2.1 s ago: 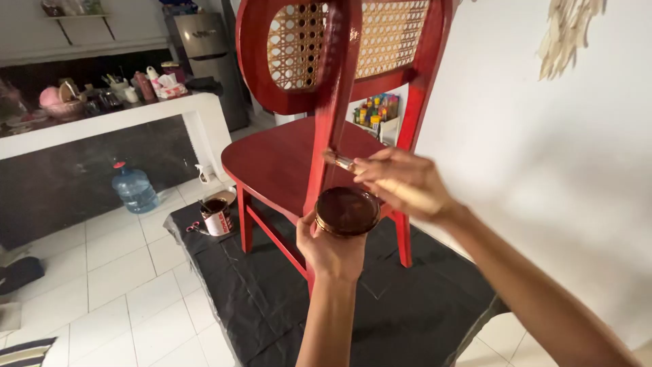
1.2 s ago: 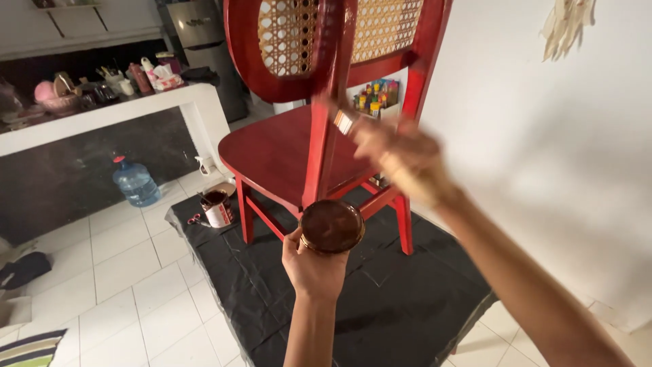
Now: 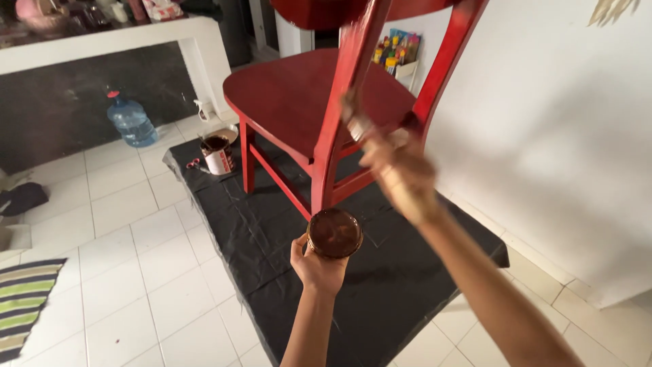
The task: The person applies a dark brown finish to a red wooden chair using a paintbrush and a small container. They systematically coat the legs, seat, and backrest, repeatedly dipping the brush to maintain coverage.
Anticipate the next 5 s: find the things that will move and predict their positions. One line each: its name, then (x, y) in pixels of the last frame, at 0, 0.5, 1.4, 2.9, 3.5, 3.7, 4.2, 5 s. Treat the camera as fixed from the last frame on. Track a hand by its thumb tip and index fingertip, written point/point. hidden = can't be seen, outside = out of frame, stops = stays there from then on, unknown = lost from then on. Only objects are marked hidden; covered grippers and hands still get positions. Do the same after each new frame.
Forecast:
wooden-handled paintbrush: (379, 158) (406, 158) (368, 240) (385, 247) (360, 277) (374, 277) (373, 281) (361, 278)
round tin lid holding brown finish: (334, 233) (322, 250) (300, 252) (299, 263) (302, 266) (300, 268) (297, 269) (296, 272)
left hand: (305, 236)/(323, 219) (294, 255)/(310, 236) (272, 259)/(288, 241) (273, 271)/(291, 254) (276, 273)/(295, 258) (274, 275)/(292, 259) (272, 275)/(290, 259) (270, 279)/(289, 263)
right hand: (376, 162)/(370, 166) (403, 165)/(406, 162) (365, 231)/(366, 231) (390, 247)/(389, 241) (356, 267)/(355, 267) (372, 269)/(371, 269) (372, 272)/(372, 272) (356, 271)/(355, 269)

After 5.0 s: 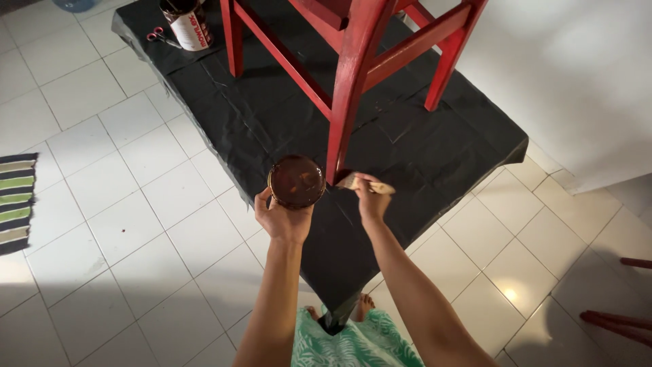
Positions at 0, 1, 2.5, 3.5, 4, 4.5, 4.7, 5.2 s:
wooden-handled paintbrush: (365, 185) (388, 155) hidden hidden hidden hidden hidden hidden
round tin lid holding brown finish: (296, 181) (298, 181) (338, 46) (328, 58) (319, 61) (318, 63) (314, 63) (314, 68)
left hand: (267, 189)/(287, 171) (269, 189)/(284, 167) (251, 51)/outside (249, 65)/(293, 21) (242, 71)/(286, 29) (242, 74)/(283, 30) (242, 77)/(283, 35) (239, 75)/(278, 33)
right hand: (360, 177)/(358, 175) (390, 143)/(389, 139) unknown

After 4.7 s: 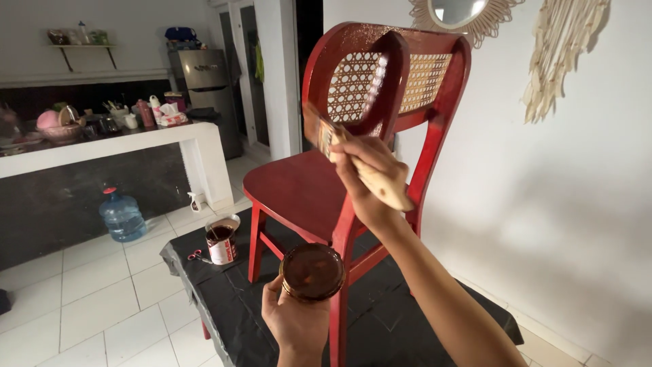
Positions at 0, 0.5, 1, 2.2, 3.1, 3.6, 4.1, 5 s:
wooden-handled paintbrush: (354, 157) (365, 134) (365, 126) (378, 191) (368, 173) (395, 95) (387, 97) (401, 93)
round tin lid holding brown finish: (312, 271) (311, 274) (310, 277) (312, 279) (314, 285) (316, 284) (311, 284) (309, 278)
left hand: (277, 280)/(297, 260) (276, 280)/(295, 259) (275, 285)/(295, 265) (278, 288)/(298, 267) (278, 294)/(299, 273) (283, 290)/(303, 271) (278, 290)/(299, 270) (276, 285)/(298, 264)
right hand: (340, 150)/(335, 149) (348, 123)/(344, 122) (353, 121)/(349, 120) (363, 176)/(363, 175) (355, 171)/(350, 168) (376, 109)/(383, 112) (372, 105)/(371, 106) (399, 90)/(396, 83)

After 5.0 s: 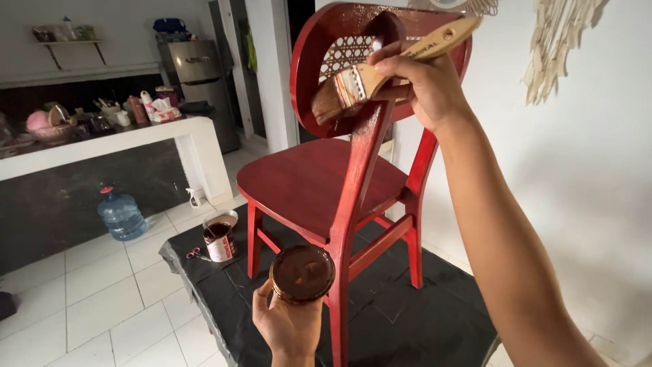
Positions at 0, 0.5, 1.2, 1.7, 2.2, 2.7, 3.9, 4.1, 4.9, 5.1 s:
wooden-handled paintbrush: (387, 71) (520, 53) (457, 152) (466, 142) (489, 177) (485, 222) (459, 140) (450, 146) (443, 137) (455, 128)
round tin lid holding brown finish: (302, 273) (309, 273) (397, 262) (412, 261) (416, 274) (441, 275) (419, 212) (410, 221) (399, 221) (399, 221)
left hand: (268, 282)/(290, 259) (272, 283)/(296, 258) (364, 273)/(379, 246) (387, 280)/(396, 249) (386, 297)/(397, 268) (412, 288)/(424, 258) (395, 224)/(401, 206) (386, 236)/(389, 217) (375, 235)/(379, 219) (377, 234)/(380, 215)
right hand: (385, 68)/(381, 61) (521, 47)/(522, 36) (463, 162)/(447, 149) (457, 149)/(456, 140) (482, 183)/(473, 179) (482, 216)/(468, 217) (447, 138)/(447, 128) (438, 147)/(440, 142) (433, 140)/(433, 134) (444, 123)/(440, 126)

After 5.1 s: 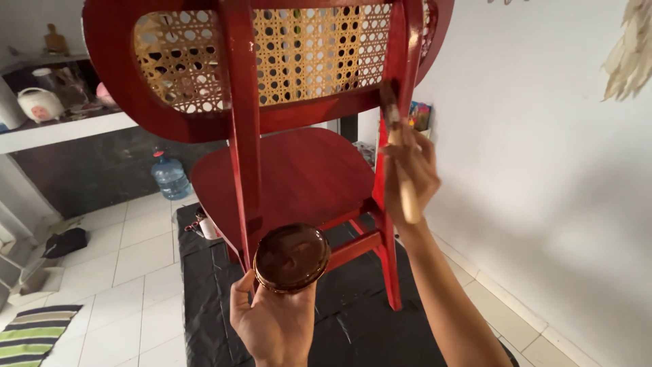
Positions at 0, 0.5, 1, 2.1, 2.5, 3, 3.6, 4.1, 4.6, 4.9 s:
wooden-handled paintbrush: (399, 151) (390, 159) (414, 136) (381, 48) (375, 57) (342, 59) (334, 56) (341, 82) (348, 81) (356, 125)
round tin lid holding brown finish: (291, 258) (294, 260) (293, 264) (303, 258) (300, 259) (295, 262) (288, 264) (284, 268) stops
left hand: (249, 272)/(274, 247) (252, 274)/(274, 250) (252, 278)/(275, 252) (262, 273)/(285, 245) (259, 275)/(280, 247) (252, 277)/(275, 250) (245, 281)/(269, 252) (243, 285)/(264, 255) stops
right hand: (387, 144)/(378, 147) (378, 148)/(375, 149) (395, 146)/(389, 135) (390, 79)/(386, 68) (373, 85)/(373, 75) (345, 81)/(341, 54) (315, 83)/(316, 73) (320, 89)/(326, 81) (326, 91)/(330, 86) (336, 128)/(344, 126)

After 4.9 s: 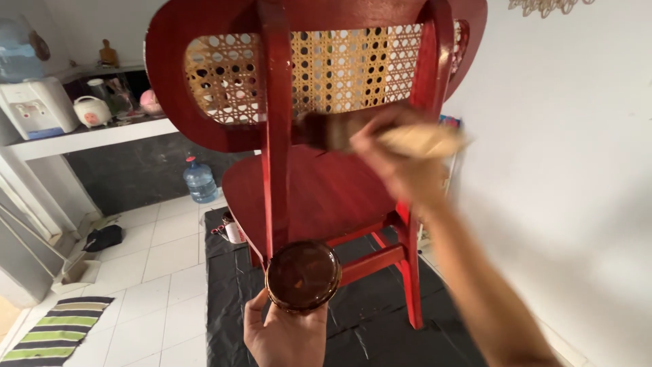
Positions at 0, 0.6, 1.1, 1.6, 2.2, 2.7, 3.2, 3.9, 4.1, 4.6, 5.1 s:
wooden-handled paintbrush: (379, 137) (423, 162) outside outside (379, 48) (505, 29) (499, 13) (490, 186) (469, 240) (460, 232) (502, 106)
round tin lid holding brown finish: (303, 276) (303, 281) (303, 284) (304, 278) (311, 278) (341, 281) (340, 289) (355, 299) (370, 309) (377, 281) (356, 228)
left hand: (261, 291)/(283, 265) (263, 293)/(283, 269) (258, 299)/(282, 267) (264, 291)/(289, 261) (267, 289)/(293, 263) (298, 289)/(321, 263) (294, 298)/(320, 269) (307, 305)/(341, 276) (323, 309)/(358, 282) (329, 280)/(364, 261) (307, 231)/(342, 212)
right hand: (359, 139)/(367, 138) (411, 153)/(413, 150) outside outside (367, 49)/(370, 31) (476, 14)/outside outside (460, 185)/(454, 171) (452, 236)/(444, 224) (477, 220)/(464, 221) (505, 104)/(511, 97)

